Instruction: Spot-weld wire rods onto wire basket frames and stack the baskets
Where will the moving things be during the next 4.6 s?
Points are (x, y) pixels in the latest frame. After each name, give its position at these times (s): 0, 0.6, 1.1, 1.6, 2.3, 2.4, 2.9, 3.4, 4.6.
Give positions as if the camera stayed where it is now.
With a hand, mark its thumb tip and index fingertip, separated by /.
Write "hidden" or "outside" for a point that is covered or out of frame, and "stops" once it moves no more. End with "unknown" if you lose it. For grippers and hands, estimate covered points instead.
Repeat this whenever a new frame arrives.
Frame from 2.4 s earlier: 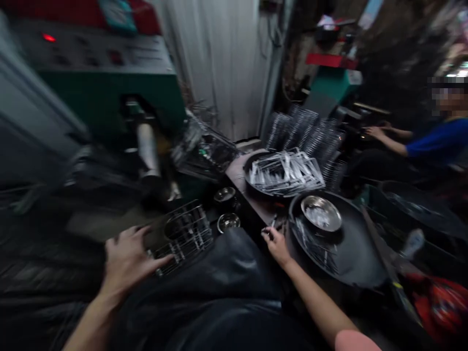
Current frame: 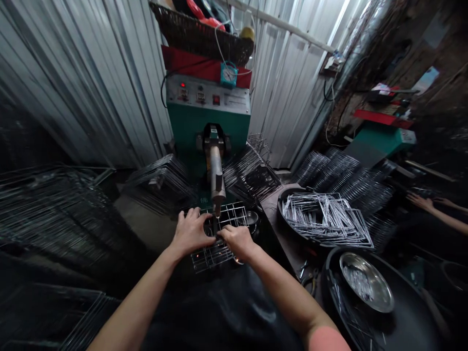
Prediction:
wire basket frame: (217, 237) (215, 227) (211, 225) (212, 225) (176, 268) (178, 266) (184, 259) (183, 250) (190, 255)
short wire rods: (220, 234) (226, 213) (265, 258) (271, 271) (220, 258) (219, 256) (219, 255) (216, 244) (219, 242)
left hand: (212, 236)/(210, 217) (213, 221)/(207, 205) (199, 227)/(182, 206) (196, 229)/(185, 212) (206, 270)/(207, 236) (206, 270)/(208, 238) (206, 259)/(209, 231) (203, 251)/(207, 223) (208, 247)/(209, 220)
right hand: (221, 237)/(217, 235) (227, 217)/(223, 215) (264, 253)/(260, 250) (267, 272)/(265, 269) (218, 262)/(214, 261) (216, 262)/(212, 260) (216, 260)/(212, 256) (214, 249)/(210, 248) (221, 246)/(212, 243)

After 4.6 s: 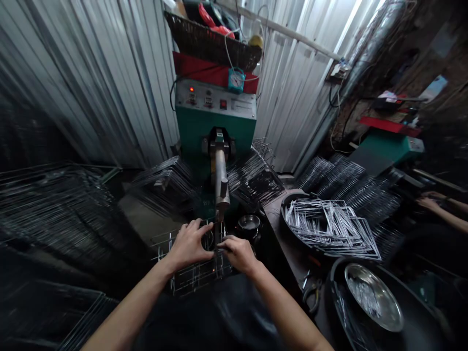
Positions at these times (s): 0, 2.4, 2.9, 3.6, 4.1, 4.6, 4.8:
wire basket frame: hidden hidden hidden (203, 263) (215, 263) stops
short wire rods: hidden hidden (341, 307) (349, 304) (229, 277) (219, 274) (220, 271)
right hand: (222, 250)/(214, 246) (369, 326)/(363, 322) (340, 316)/(342, 317) (349, 309)/(340, 303) (223, 292)/(219, 286) (224, 282)/(215, 277) (223, 277)/(216, 272)

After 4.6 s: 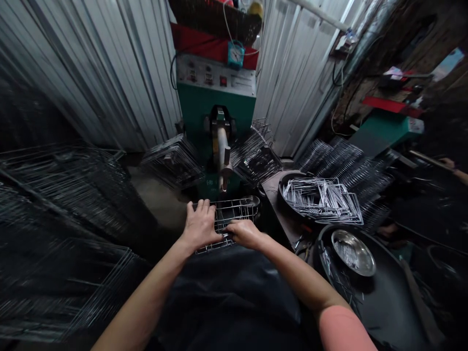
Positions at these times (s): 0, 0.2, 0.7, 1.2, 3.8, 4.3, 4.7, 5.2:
wire basket frame: (222, 223) (224, 223) (226, 214) (224, 211) (201, 224) (201, 224) (204, 222) (198, 217)
short wire rods: (226, 230) (226, 228) (227, 214) (226, 207) hidden (232, 215) (228, 217) (224, 218)
left hand: (221, 233)/(215, 208) (220, 230)/(215, 207) (220, 218)/(216, 197) (220, 210)/(217, 195) (219, 230)/(216, 199) (221, 226)/(222, 203) (219, 221)/(220, 200) (211, 222)/(216, 199)
right hand: (230, 236)/(222, 233) (229, 232)/(223, 230) (231, 219)/(224, 217) (228, 210)/(224, 209) (247, 230)/(247, 224) (232, 218)/(231, 218) (228, 224)/(223, 218) (225, 221)/(219, 219)

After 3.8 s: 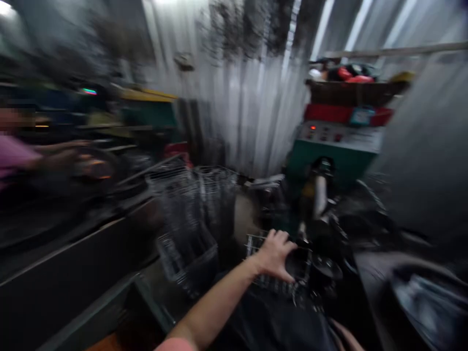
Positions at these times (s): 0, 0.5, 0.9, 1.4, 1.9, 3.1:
wire basket frame: (276, 265) (276, 265) (278, 264) (274, 256) (275, 251) (279, 246)
short wire rods: hidden (310, 277) (304, 277) (299, 274) (303, 264) (307, 259)
left hand: (293, 286)/(298, 249) (294, 282)/(302, 256) (292, 274)/(299, 250) (283, 268)/(295, 247) (289, 258)/(298, 240) (294, 250)/(300, 231)
right hand: (325, 312)/(324, 302) (309, 281)/(308, 280) (302, 285)/(298, 273) (299, 279)/(294, 272) (301, 265)/(298, 262) (310, 268)/(308, 260)

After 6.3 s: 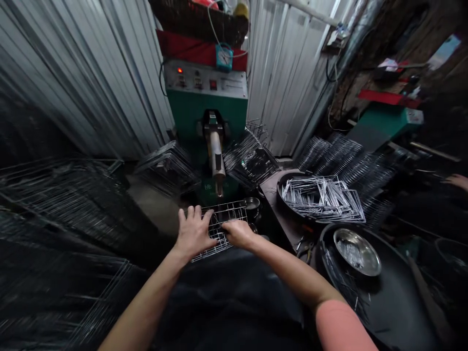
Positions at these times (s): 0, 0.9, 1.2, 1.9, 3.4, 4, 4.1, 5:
wire basket frame: (216, 229) (223, 219) (222, 214) (220, 210) (216, 202) (191, 229) (189, 228) (191, 225)
short wire rods: (223, 228) (222, 221) (221, 214) (221, 202) (259, 242) (224, 220) (226, 220) (220, 222)
left hand: (213, 237)/(211, 210) (213, 224)/(214, 203) (213, 217)/(213, 197) (214, 208)/(211, 190) (204, 206)/(191, 193) (216, 234)/(213, 206) (216, 232)/(214, 205) (211, 228)/(212, 204)
right hand: (226, 233)/(221, 231) (225, 225)/(221, 224) (225, 217)/(220, 217) (222, 206)/(220, 207) (257, 241)/(256, 241) (227, 227)/(228, 223) (225, 223)/(227, 222) (220, 226)/(216, 224)

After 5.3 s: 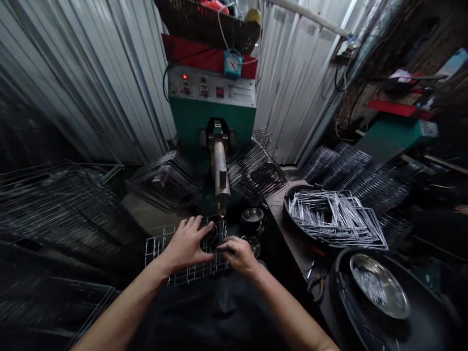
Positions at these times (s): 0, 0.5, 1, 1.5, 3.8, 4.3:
wire basket frame: (187, 253) (188, 251) (191, 242) (193, 238) hidden hidden
short wire rods: (222, 249) (224, 238) (222, 228) hidden hidden hidden
left hand: (210, 254)/(212, 223) (213, 247)/(214, 219) (215, 233)/(214, 210) (216, 224)/(211, 203) unknown
right hand: (221, 251)/(215, 250) (223, 243)/(218, 243) (220, 229)/(217, 230) (246, 278)/(242, 270) (376, 347)/(376, 334) (381, 350)/outside

